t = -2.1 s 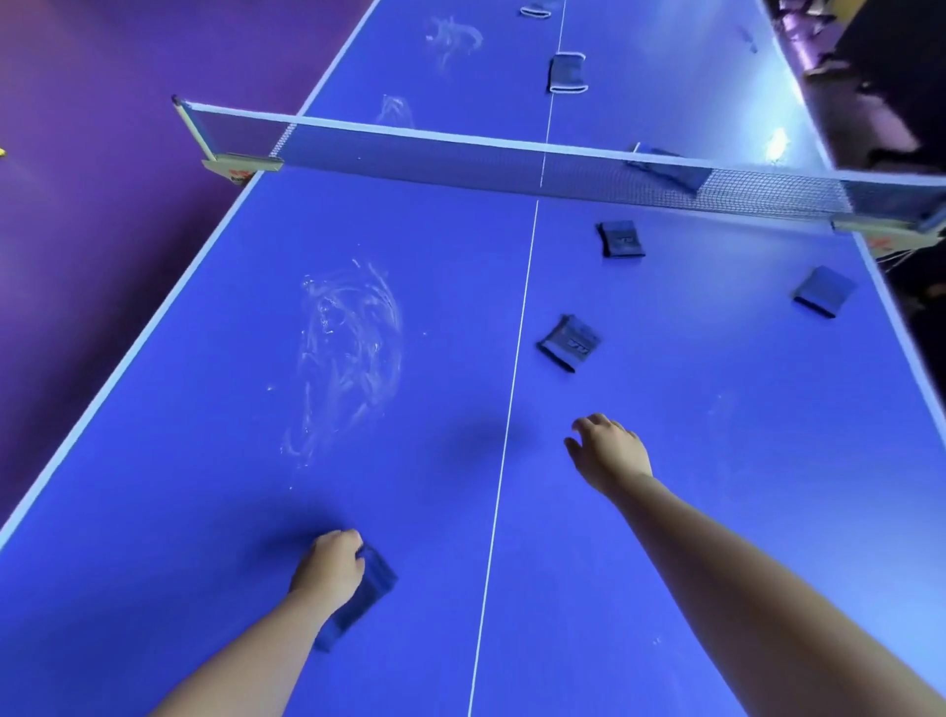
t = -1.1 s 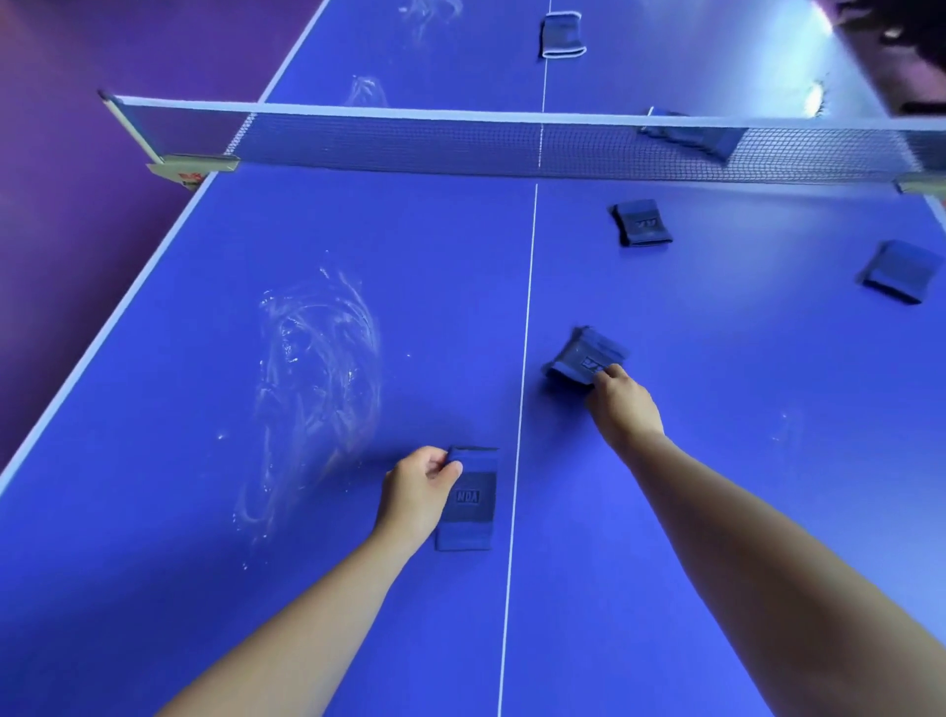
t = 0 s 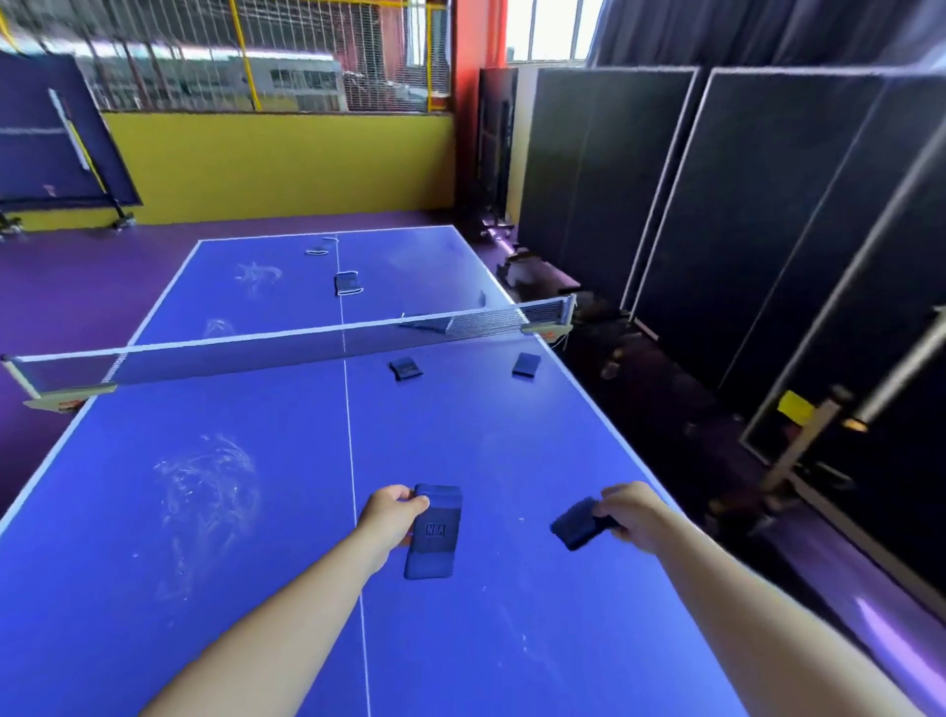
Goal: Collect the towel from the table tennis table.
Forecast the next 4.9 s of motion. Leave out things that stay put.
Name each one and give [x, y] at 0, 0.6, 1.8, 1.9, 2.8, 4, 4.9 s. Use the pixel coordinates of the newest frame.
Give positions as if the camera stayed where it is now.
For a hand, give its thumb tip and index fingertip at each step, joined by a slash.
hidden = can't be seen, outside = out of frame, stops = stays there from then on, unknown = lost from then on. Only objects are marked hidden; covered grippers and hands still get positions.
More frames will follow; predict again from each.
long navy wristband: [435, 531] outside [824, 414] [786, 399] [579, 326] [525, 360] [435, 388]
small navy wristband: [579, 523] outside [870, 407] [830, 385] [576, 304] [527, 321] [406, 342]
left hand: [423, 501]/[419, 505] outside/[942, 630] [795, 434]/[814, 422] [763, 421]/[775, 411] [563, 328]/[565, 331] [525, 366]/[517, 367] [440, 387]/[440, 393]
right hand: [602, 520]/[601, 507] outside [881, 404]/[884, 401] [838, 378]/[840, 376] [580, 292]/[573, 295] [526, 316]/[525, 321] [412, 343]/[418, 344]

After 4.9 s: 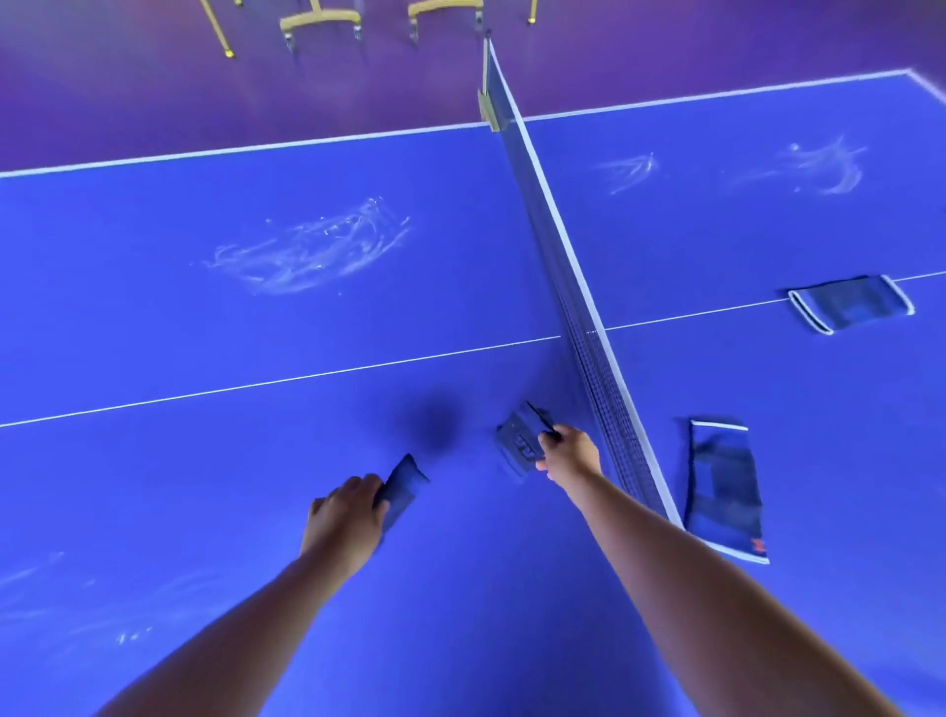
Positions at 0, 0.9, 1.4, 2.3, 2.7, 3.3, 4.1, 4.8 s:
long navy wristband: [401, 491] [413, 488] [535, 623] outside outside outside hidden hidden
small navy wristband: [535, 424] [508, 489] [574, 641] outside outside outside outside [928, 414]
navy sleeve with white trim: [726, 488] [726, 488] [726, 488] [726, 488] [726, 488] [726, 488] [739, 488] [708, 479]
left hand: [380, 498]/[371, 497] [381, 497]/[388, 496] [521, 620]/[556, 601] outside outside outside [784, 481]/[767, 475] [738, 455]/[727, 451]
right hand: [548, 440]/[547, 453] [523, 485]/[528, 492] [570, 615]/[575, 571] outside outside outside outside [940, 408]/[930, 395]

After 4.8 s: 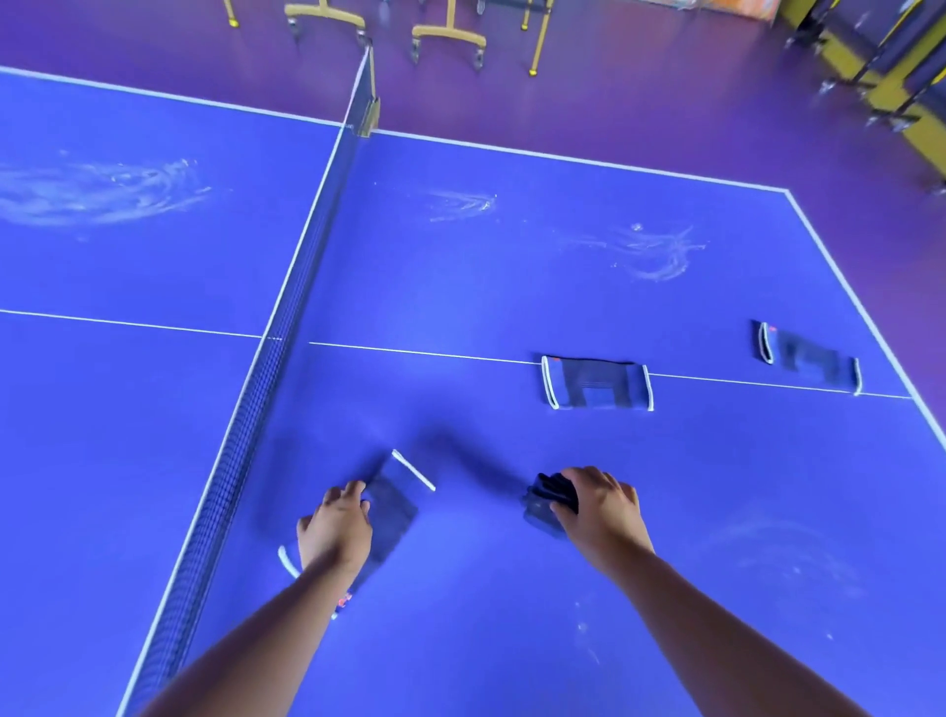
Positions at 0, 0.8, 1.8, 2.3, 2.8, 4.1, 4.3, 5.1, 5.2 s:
small navy wristband: [548, 504] [745, 434] [738, 417] [791, 448] outside hidden hidden hidden hidden
navy sleeve with white trim: [370, 525] [591, 428] [594, 413] [652, 419] [798, 498] outside outside outside outside
navy sleeve with white trim: [597, 383] [597, 383] [608, 413] [676, 424] hidden hidden hidden hidden hidden
left hand: [356, 499]/[359, 495] [619, 394]/[615, 393] [603, 387]/[593, 376] [668, 404]/[664, 400] [852, 505]/[880, 504] outside outside outside outside
right hand: [558, 500]/[561, 484] [760, 428]/[753, 413] [750, 426]/[756, 409] [808, 434]/[797, 415] outside/[941, 498] outside outside outside outside

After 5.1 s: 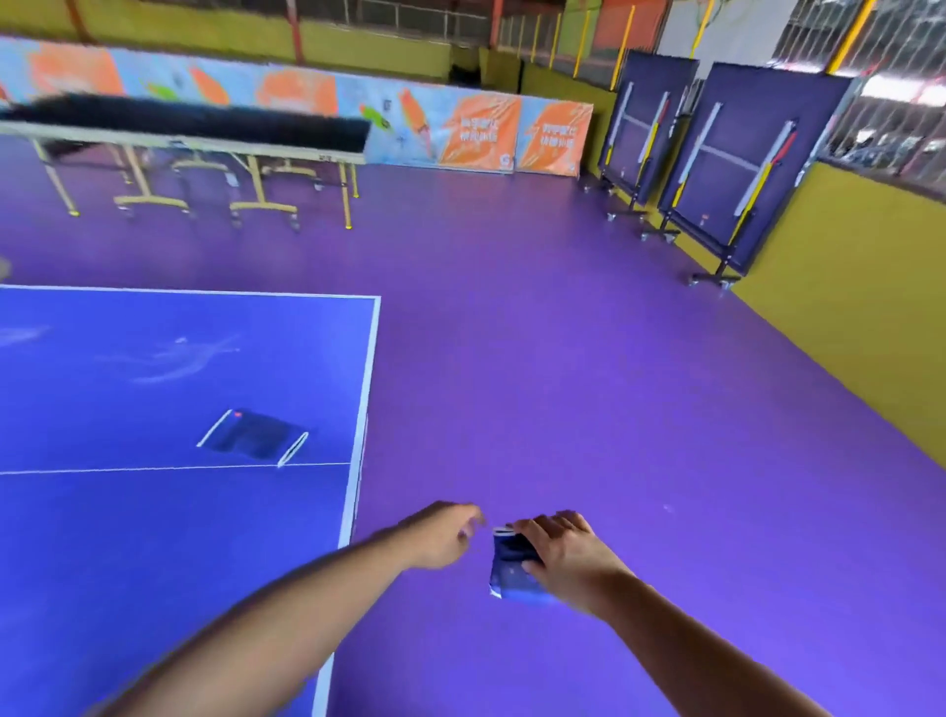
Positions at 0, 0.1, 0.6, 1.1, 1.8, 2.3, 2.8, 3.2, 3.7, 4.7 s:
navy sleeve with white trim: [519, 569] [504, 528] [413, 399] [304, 354] [286, 347] [340, 281] hidden hidden hidden hidden
navy sleeve with white trim: [254, 436] [254, 436] [254, 436] [254, 436] [269, 422] [316, 272] [356, 253] [344, 234] [330, 200] [296, 191]
left hand: [460, 532]/[481, 526] [435, 496]/[449, 490] [308, 420]/[311, 428] [232, 423]/[227, 429] [239, 411]/[245, 415] [305, 277]/[312, 279] [339, 250]/[346, 250] [316, 258]/[324, 257] [302, 228]/[306, 229] [299, 212]/[277, 212]
right hand: [530, 560]/[519, 524] [514, 514]/[500, 483] [407, 386]/[395, 373] [317, 355]/[305, 344] [297, 343]/[280, 335] [339, 271]/[321, 267] [358, 247]/[345, 244] [347, 235]/[336, 232] [325, 203]/[312, 200] [288, 205]/[277, 203]

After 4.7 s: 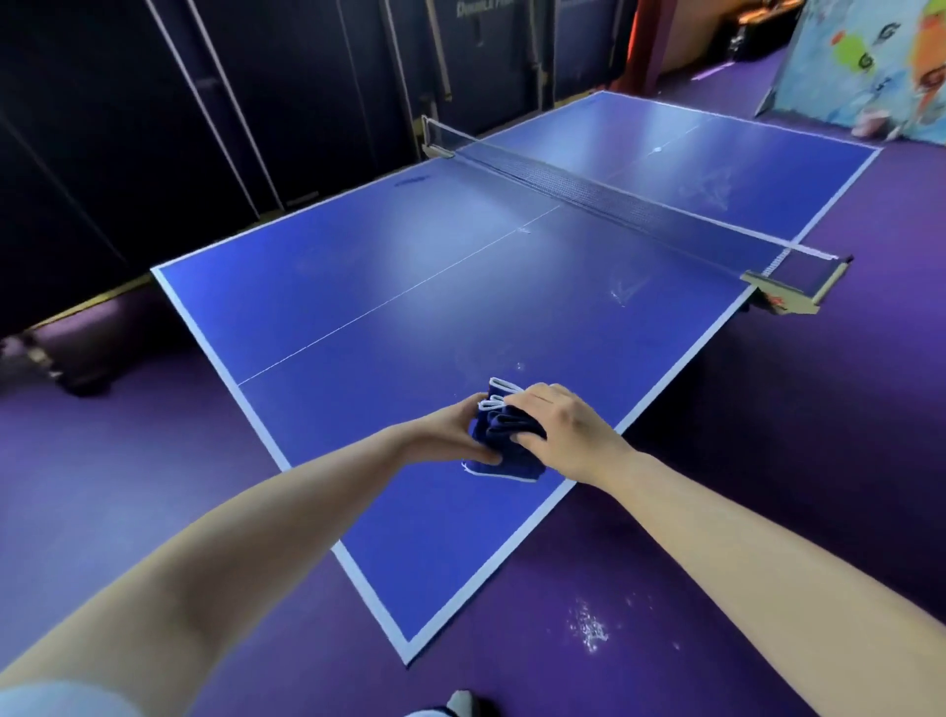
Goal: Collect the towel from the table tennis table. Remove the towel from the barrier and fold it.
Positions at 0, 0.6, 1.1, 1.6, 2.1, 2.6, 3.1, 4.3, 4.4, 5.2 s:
navy sleeve with white trim: [504, 436] [496, 540] [428, 567] [438, 562] [486, 547] hidden hidden hidden hidden hidden
left hand: [496, 456]/[509, 412] [458, 574]/[445, 568] [385, 594]/[382, 588] [386, 570]/[382, 564] [523, 439]/[523, 438] [867, 308]/[877, 312] outside outside outside outside
right hand: [520, 438]/[508, 403] [498, 477]/[480, 452] [453, 522]/[451, 515] [466, 527]/[484, 506] [597, 437]/[599, 420] outside outside outside outside outside

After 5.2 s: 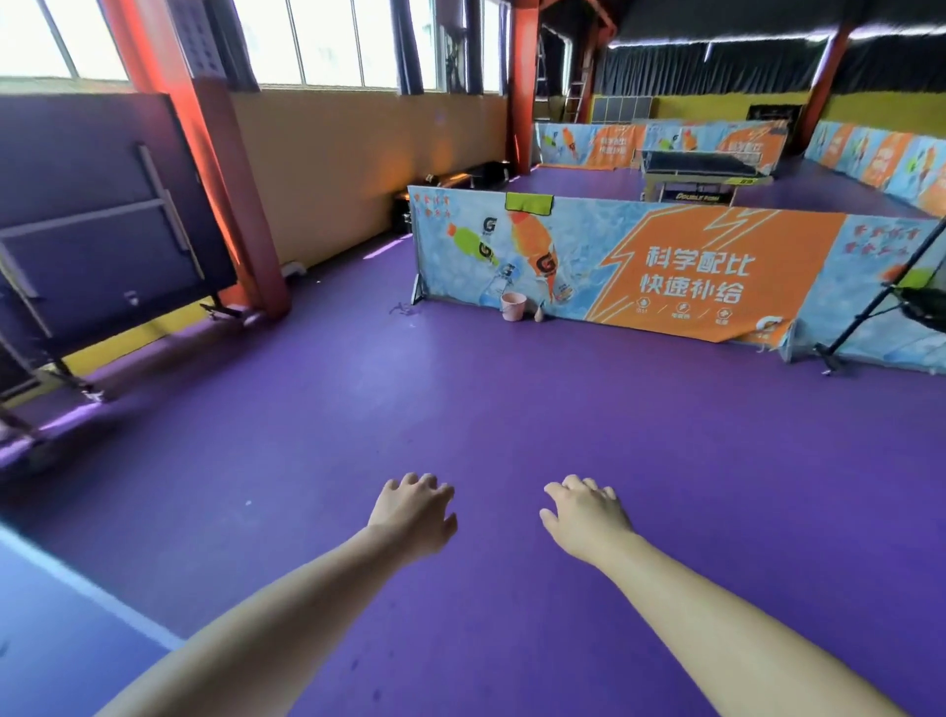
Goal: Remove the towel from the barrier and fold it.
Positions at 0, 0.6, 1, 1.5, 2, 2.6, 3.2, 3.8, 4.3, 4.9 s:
left hand: [454, 515]/[444, 500] [470, 338]/[464, 336] [487, 281]/[481, 280] [485, 237]/[482, 237] [493, 199]/[495, 201] [493, 182]/[494, 184] [509, 182]/[509, 184] [508, 190]/[509, 192] [514, 190]/[513, 189] [508, 182]/[509, 182]
right hand: [545, 508]/[552, 493] [516, 329]/[521, 325] [526, 278]/[530, 278] [513, 233]/[516, 234] [524, 203]/[527, 205] [526, 186]/[528, 189] [548, 185]/[547, 187] [554, 195]/[554, 196] [551, 194]/[552, 196] [549, 186]/[547, 185]

